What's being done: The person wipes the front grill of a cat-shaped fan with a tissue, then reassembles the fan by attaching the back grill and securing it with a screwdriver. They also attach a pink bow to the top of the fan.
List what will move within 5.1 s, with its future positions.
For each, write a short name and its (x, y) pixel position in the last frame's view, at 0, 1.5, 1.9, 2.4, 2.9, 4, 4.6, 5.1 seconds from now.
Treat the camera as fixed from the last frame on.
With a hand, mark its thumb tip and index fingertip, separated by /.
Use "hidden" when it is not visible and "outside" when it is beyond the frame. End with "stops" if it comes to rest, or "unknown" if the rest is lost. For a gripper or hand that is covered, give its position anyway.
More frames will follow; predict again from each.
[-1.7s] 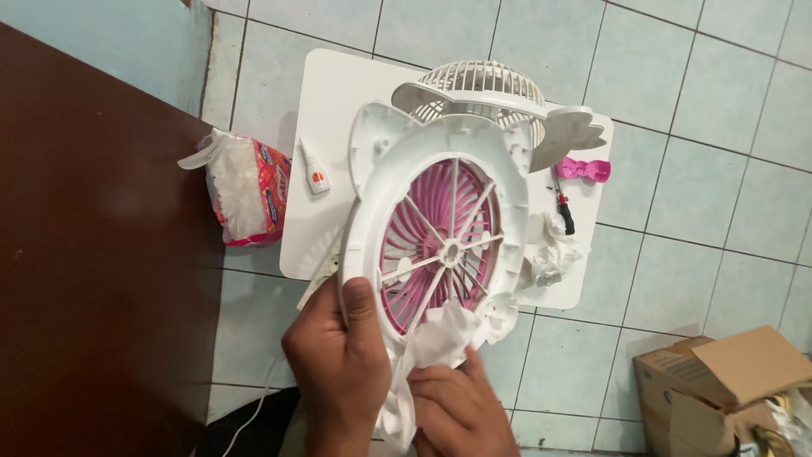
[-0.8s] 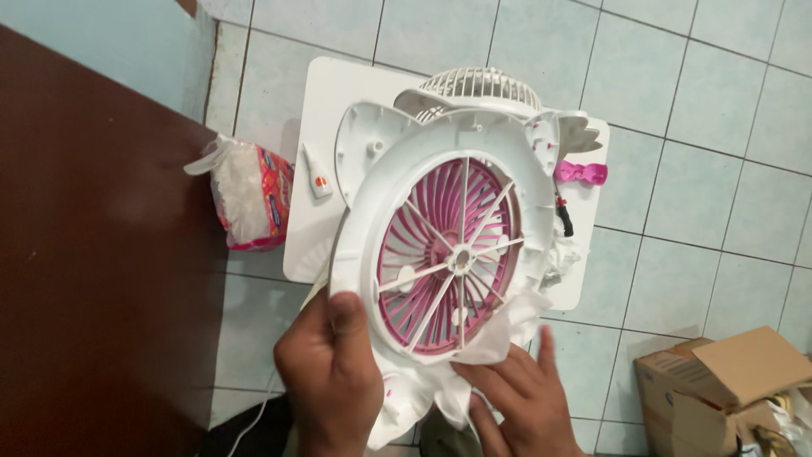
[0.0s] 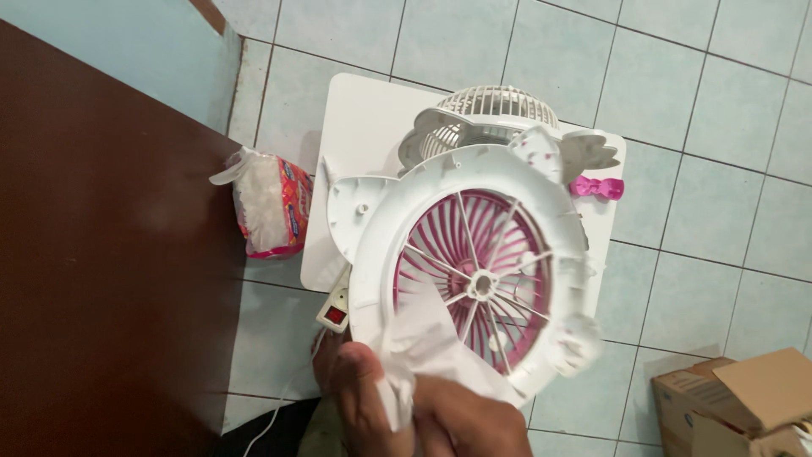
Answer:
pink and white cat-shaped front fan grill: (475, 282) (474, 297) (479, 301) (480, 301) (480, 309) (450, 287) (464, 290) (466, 301)
white wiping tissue: (429, 345) (516, 285) (533, 286) (650, 317) (465, 297) (542, 284) (454, 313) (458, 298)
left hand: (356, 347)/(369, 335) (380, 339)/(416, 310) (369, 338)/(406, 309) (381, 327)/(411, 314) (419, 339)/(423, 316) (359, 329)/(380, 301) (386, 348)/(394, 299) (374, 359)/(370, 293)
right hand: (416, 385)/(396, 370) (524, 297)/(525, 280) (539, 321)/(526, 283) (624, 321)/(608, 288) (465, 315)/(467, 303) (542, 300)/(549, 274) (474, 338)/(471, 325) (462, 334)/(457, 317)

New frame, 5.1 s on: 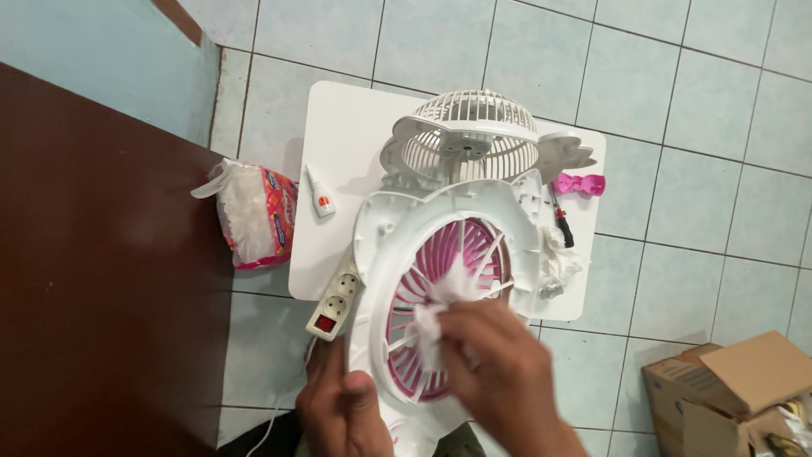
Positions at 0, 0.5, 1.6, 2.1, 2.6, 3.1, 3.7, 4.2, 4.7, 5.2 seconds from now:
pink and white cat-shaped front fan grill: (449, 308) (448, 316) (432, 310) (431, 323) (429, 321) (428, 322) (509, 356) (479, 349) (456, 349) (452, 352)
white wiping tissue: (444, 305) (420, 303) (510, 276) (507, 302) (512, 312) (579, 344) (580, 303) (581, 273) (465, 249) (462, 257)
left hand: (356, 374)/(354, 305) (360, 377)/(362, 315) (329, 372)/(343, 309) (307, 379)/(339, 318) (315, 373)/(341, 322) (386, 394)/(364, 349) (371, 301)/(352, 280) (396, 333)/(404, 310) (432, 358)/(429, 333) (434, 362)/(429, 329)
right hand: (449, 340)/(443, 324) (430, 300)/(428, 276) (513, 285)/(511, 260) (519, 300)/(517, 285) (521, 321)/(513, 306) (610, 313)/(570, 313) (651, 352)/(597, 339) (598, 280)/(589, 264) (476, 285)/(453, 252) (464, 285)/(451, 262)

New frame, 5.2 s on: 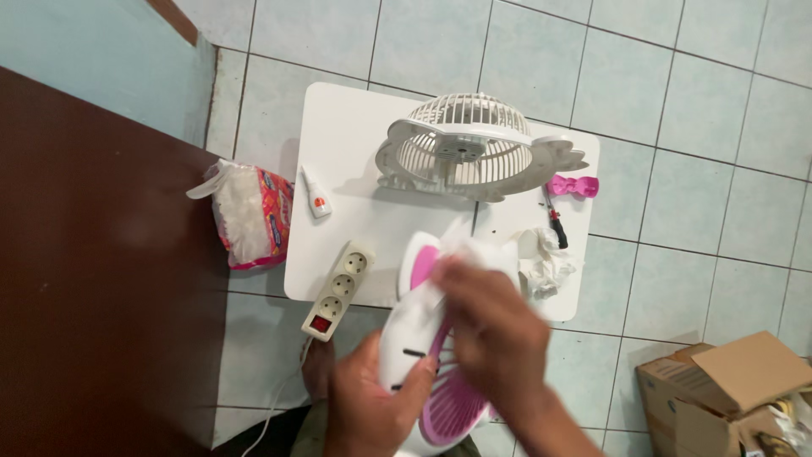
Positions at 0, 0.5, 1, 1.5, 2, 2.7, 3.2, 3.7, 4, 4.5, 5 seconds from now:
pink and white cat-shaped front fan grill: (447, 353) (447, 343) (451, 316) (452, 319) (452, 336) (421, 326) (443, 376) (436, 369) (445, 374) (464, 321) (431, 323)
white wiping tissue: (457, 256) (479, 285) (428, 397) (463, 328) (467, 295) (520, 332) (543, 270) (542, 278) (469, 247) (434, 381) (542, 336)
left hand: (428, 364)/(424, 330) (412, 338)/(414, 328) (351, 314)/(367, 309) (356, 325)/(371, 323) (374, 343)/(382, 324) (302, 338)/(322, 323) (345, 386)/(355, 348) (345, 377)/(355, 341) (389, 372)/(400, 345) (356, 301)/(386, 322) (304, 321)/(341, 320)
right hand: (459, 285)/(445, 262) (477, 319)/(474, 298) (453, 436)/(455, 420) (488, 355)/(478, 322) (496, 302)/(480, 283) (532, 341)/(538, 329) (541, 262)/(536, 250) (548, 285)/(543, 273) (496, 308)/(470, 275) (404, 418)/(398, 392) (530, 373)/(525, 345)

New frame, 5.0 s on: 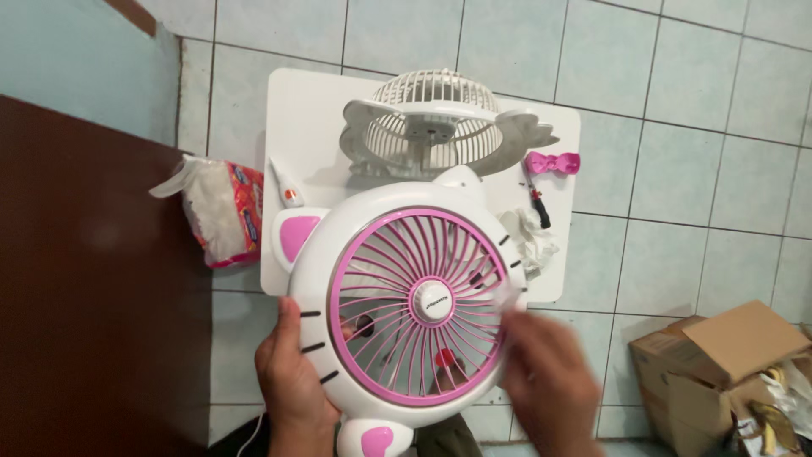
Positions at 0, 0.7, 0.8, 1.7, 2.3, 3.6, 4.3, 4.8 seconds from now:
pink and white cat-shaped front fan grill: (414, 302) (422, 325) (432, 340) (353, 345) (371, 323) (335, 277) (264, 117) (284, 63)
white wiping tissue: (505, 298) (504, 287) (506, 259) (541, 328) (541, 222) (545, 210) hidden hidden
white back fan grill with motor: (433, 126) (433, 126) (433, 126) (433, 126) (433, 126) (433, 126) (456, 104) (469, 134)
left hand: (282, 305)/(322, 303) (281, 310)/(325, 320) (295, 309)/(336, 320) (216, 345)/(260, 347) (246, 330)/(280, 332) (265, 201)/(313, 191) (189, 128)/(197, 96) (234, 31)/(236, 14)
right hand: (515, 347)/(508, 319) (523, 294)/(521, 286) (518, 274)/(515, 262) (547, 342)/(542, 330) (537, 265)/(539, 245) (346, 403)/(351, 394) (487, 118)/(495, 48) (513, 115)/(504, 103)

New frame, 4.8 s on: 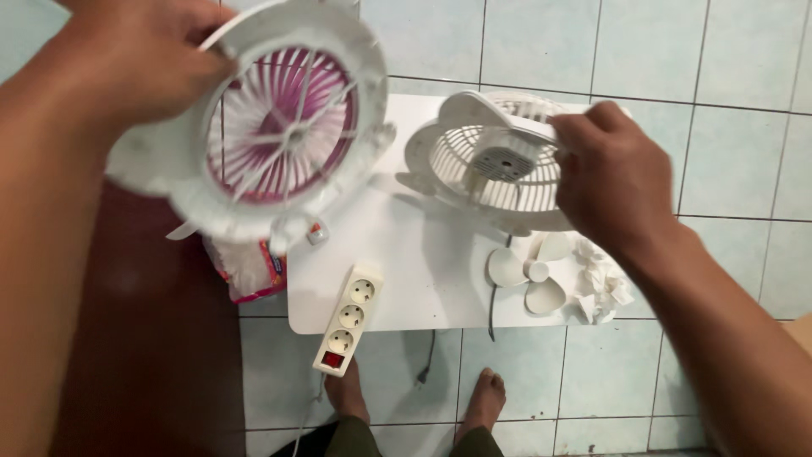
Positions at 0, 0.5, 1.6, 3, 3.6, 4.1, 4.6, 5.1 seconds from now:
pink and white cat-shaped front fan grill: (279, 127) (359, 109) (359, 119) (368, 112) stops
white back fan grill with motor: (507, 161) (509, 158) (472, 226) (469, 223) (469, 217) (483, 210) (487, 208) (494, 235)
white power strip with red switch: (349, 320) (349, 320) (349, 320) (332, 288) hidden hidden hidden (346, 278)
white three-blade fan propeller: (535, 272) (535, 272) (535, 272) (535, 272) (535, 272) (535, 272) (549, 265) (543, 306)
left hand: (226, 68)/(228, 45) (310, 50)/(322, 36) (290, 61)/(300, 31) (351, 300)/(314, 281) (400, 289)/(364, 211) (432, 238)/(477, 198) (432, 241)/(487, 196) (483, 304)/(492, 239)
right hand: (565, 146)/(553, 131) (566, 158)/(553, 145) (522, 246)/(484, 224) (515, 259)/(484, 230) (550, 232)/(549, 172) (565, 278)/(572, 254) (541, 281)/(562, 259) (552, 323)/(540, 293)

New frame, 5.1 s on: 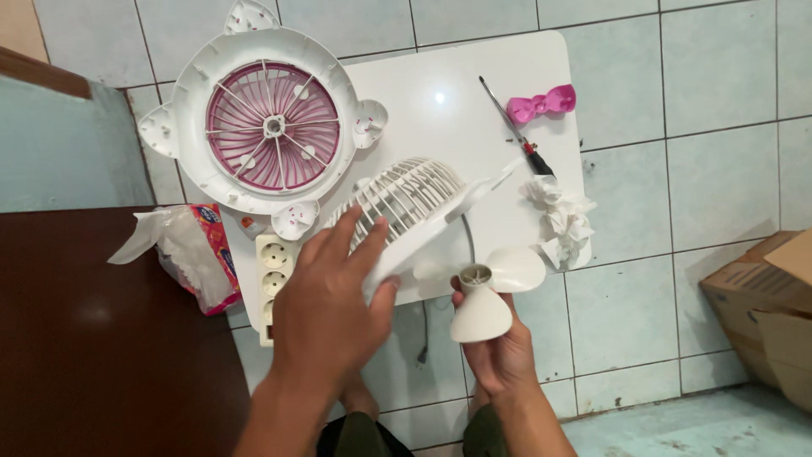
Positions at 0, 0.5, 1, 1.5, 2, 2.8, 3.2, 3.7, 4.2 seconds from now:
white back fan grill with motor: (403, 218) (378, 213) (394, 232) (379, 243) (360, 260) (401, 243) (398, 233) (390, 215) (398, 197)
white three-blade fan propeller: (477, 279) (464, 280) (508, 295) (555, 301) (527, 286) (455, 248) (454, 229) (443, 222) (458, 207)
left hand: (387, 290)/(380, 224) (323, 218)/(338, 159) (323, 214)/(343, 205) (286, 232)/(311, 218) (232, 225)/(265, 221) (326, 222)/(336, 222) (336, 217)/(340, 221) (383, 239)/(348, 242) (414, 233)/(359, 215)
right hand: (494, 294)/(483, 265) (477, 296)/(472, 274) (530, 307)/(512, 283) (568, 306)/(551, 301) (448, 289)/(445, 282) (465, 266)/(488, 224) (468, 241)/(465, 221) (456, 233)/(455, 218) (466, 221)/(458, 205)

